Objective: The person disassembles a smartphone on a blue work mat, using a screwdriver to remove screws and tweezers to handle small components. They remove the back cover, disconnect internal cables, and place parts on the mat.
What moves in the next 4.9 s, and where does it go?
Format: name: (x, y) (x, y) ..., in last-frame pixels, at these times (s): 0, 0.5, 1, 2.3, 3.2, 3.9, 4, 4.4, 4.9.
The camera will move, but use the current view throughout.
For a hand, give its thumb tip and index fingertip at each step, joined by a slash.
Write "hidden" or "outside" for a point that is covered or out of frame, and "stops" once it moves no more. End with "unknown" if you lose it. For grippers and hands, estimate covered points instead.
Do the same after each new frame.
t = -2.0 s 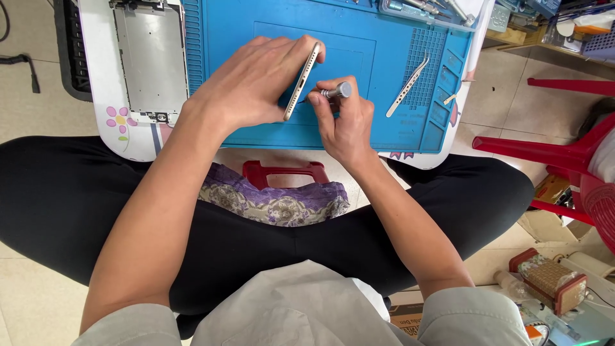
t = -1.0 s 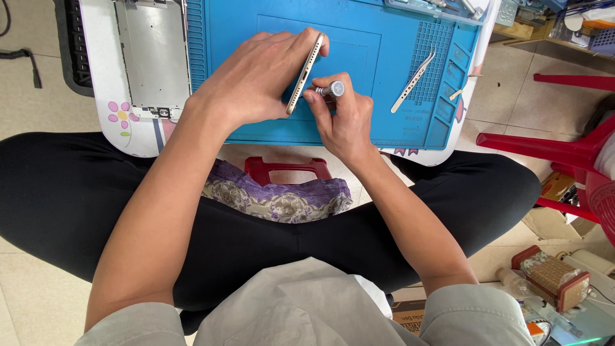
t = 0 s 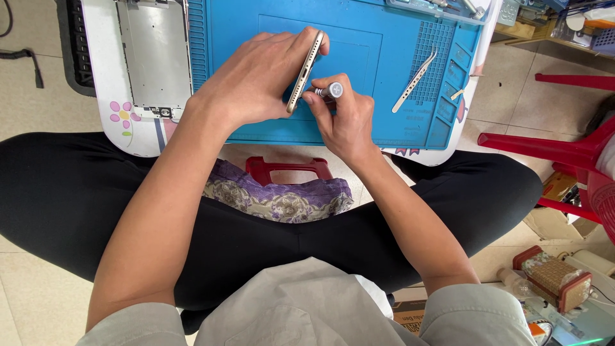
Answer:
opened gold smartphone body: (305, 72) (304, 70) (306, 73) (302, 70) (293, 60) (304, 59) stops
silver precision screwdriver: (326, 92) (328, 89) (329, 85) (330, 85) (375, 70) (405, 81) stops
left hand: (287, 99)/(316, 58) (288, 99)/(317, 57) (285, 99)/(317, 57) (285, 102)/(316, 57) (317, 66)/(327, 60) (346, 98)/(338, 93) (347, 97)/(337, 93) (347, 93)/(342, 90) (349, 90)/(341, 90)
right hand: (309, 94)/(317, 86) (313, 90)/(318, 84) (311, 87)/(320, 82) (313, 87)/(321, 79) (376, 62)/(371, 62) (425, 76)/(403, 69) stops

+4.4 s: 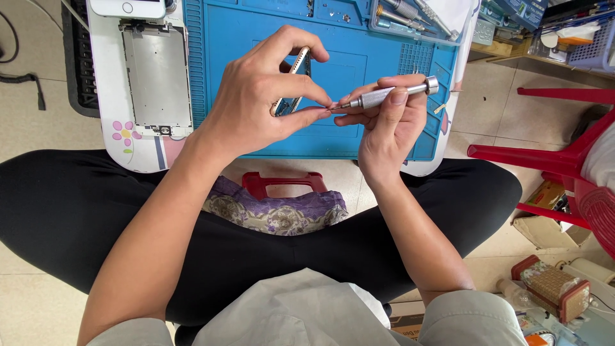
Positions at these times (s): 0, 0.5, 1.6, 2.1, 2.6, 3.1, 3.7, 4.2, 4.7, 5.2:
left hand: (332, 107)/(327, 105) (334, 105)/(326, 105) (336, 102)/(327, 104) (337, 106)/(322, 105) (335, 104)/(324, 106) (336, 104)/(317, 107) (335, 104)/(317, 106) (335, 103)/(314, 106) (334, 103)/(313, 105) (336, 104)/(320, 103)

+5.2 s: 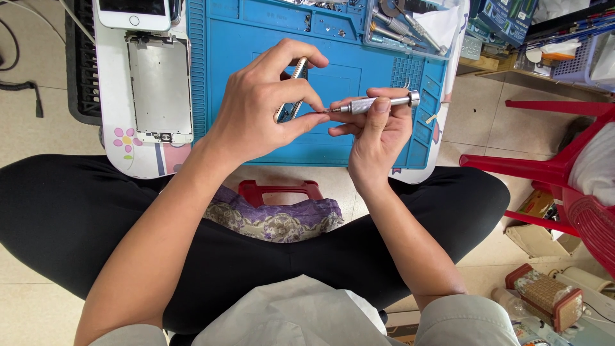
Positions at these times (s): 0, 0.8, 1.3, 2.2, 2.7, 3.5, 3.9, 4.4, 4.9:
opened gold smartphone body: (293, 85) (293, 86) (291, 89) (298, 86) (277, 75) (293, 66) (320, 62) (330, 65) (327, 62)
silver precision screwdriver: (373, 104) (373, 105) (381, 92) (436, 13) (424, 17) (431, 30) stops
curved metal tweezers: (406, 85) (406, 85) (406, 85) (406, 85) (406, 85) (416, 103) (420, 118) (371, 115) (353, 105)
left hand: (331, 113)/(316, 112) (332, 113)/(326, 104) (303, 89)/(326, 81) (292, 96)/(306, 79) (273, 106)/(271, 96) (278, 106)/(275, 98) (296, 103)/(297, 73) (300, 93)/(305, 73) (291, 98)/(300, 80)
right hand: (385, 100)/(373, 95) (386, 99)/(373, 95) (392, 85)/(380, 83) (431, 21)/(432, 9) (425, 37)/(423, 19) (396, 118)/(407, 98) (389, 119)/(395, 114) (337, 109)/(335, 106) (326, 104)/(320, 101)

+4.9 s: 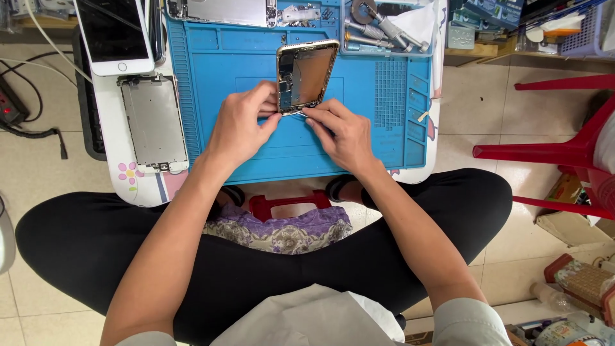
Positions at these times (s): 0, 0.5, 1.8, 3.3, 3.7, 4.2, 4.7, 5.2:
opened gold smartphone body: (305, 78) (308, 86) (296, 82) (305, 83) (307, 91) (308, 83) (307, 73) (306, 77)
curved metal tweezers: (317, 119) (308, 118) (308, 120) (304, 120) stops
left hand: (276, 116)/(281, 98) (274, 113)/(284, 101) (277, 114)/(274, 104) (278, 114)/(282, 99) (274, 113)/(274, 115) (273, 113)/(278, 103) (270, 110)/(269, 112) (274, 110)/(272, 114)

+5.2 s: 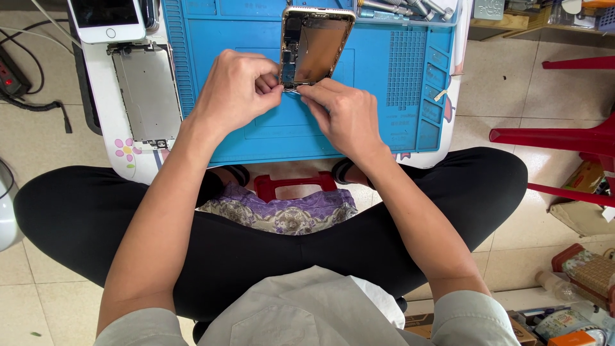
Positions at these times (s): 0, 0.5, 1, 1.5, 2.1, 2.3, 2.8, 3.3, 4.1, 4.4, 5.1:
opened gold smartphone body: (313, 48) (315, 45) (320, 50) (321, 51) (323, 52) (323, 52) (323, 52) (325, 52) (325, 54) (324, 56) (328, 60)
curved metal tweezers: (307, 95) (309, 94) (357, 126) (338, 122) (334, 124) (334, 124) (329, 108) (318, 103) (322, 103) (322, 104) (383, 65)
left hand: (277, 85)/(275, 90) (276, 85)/(265, 95) (283, 87)/(278, 95) (282, 88)/(278, 96) (280, 88)/(278, 97) (280, 89)/(276, 98) (282, 88)/(277, 97) (282, 88)/(281, 96) (283, 90)/(288, 90) (283, 90)/(294, 86) (287, 87)/(294, 84)
right hand: (304, 95)/(298, 89) (310, 96)/(305, 85) (348, 116)/(354, 105) (323, 121)/(323, 117) (318, 121)/(318, 118) (318, 121)/(318, 118) (313, 104)/(313, 102) (304, 100)/(304, 96) (307, 98)/(306, 96) (309, 101)/(308, 98) (410, 64)/(401, 53)

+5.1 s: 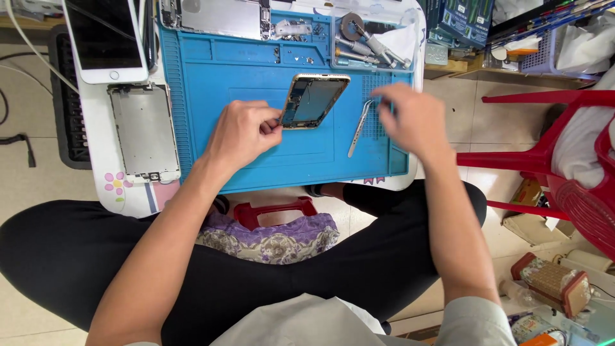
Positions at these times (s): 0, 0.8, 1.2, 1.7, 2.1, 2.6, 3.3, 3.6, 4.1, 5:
opened gold smartphone body: (312, 101) (313, 98) (313, 96) (312, 96) (311, 97) (311, 96) (314, 97) (313, 94) (311, 91) (309, 89)
silver precision screwdriver: (378, 49) (400, 54) (328, 118) (315, 113) (314, 113) (313, 113) (308, 118) (297, 114) stops
left hand: (276, 124)/(282, 121) (275, 126)/(278, 131) (275, 126)/(280, 129) (274, 126)/(276, 131) (273, 127)/(274, 132) (273, 128)/(273, 133) (274, 125)/(273, 132) (272, 126)/(271, 133) (270, 126)/(268, 132) (277, 128)/(273, 127)
right hand: (381, 105)/(373, 96) (400, 55)/(400, 49) (329, 111)/(329, 116) (308, 113)/(309, 113) (306, 113)/(308, 115) (305, 112)/(307, 114) (298, 114)/(305, 116) (289, 112)/(295, 106) (296, 112)/(289, 106) (298, 113)/(291, 103)

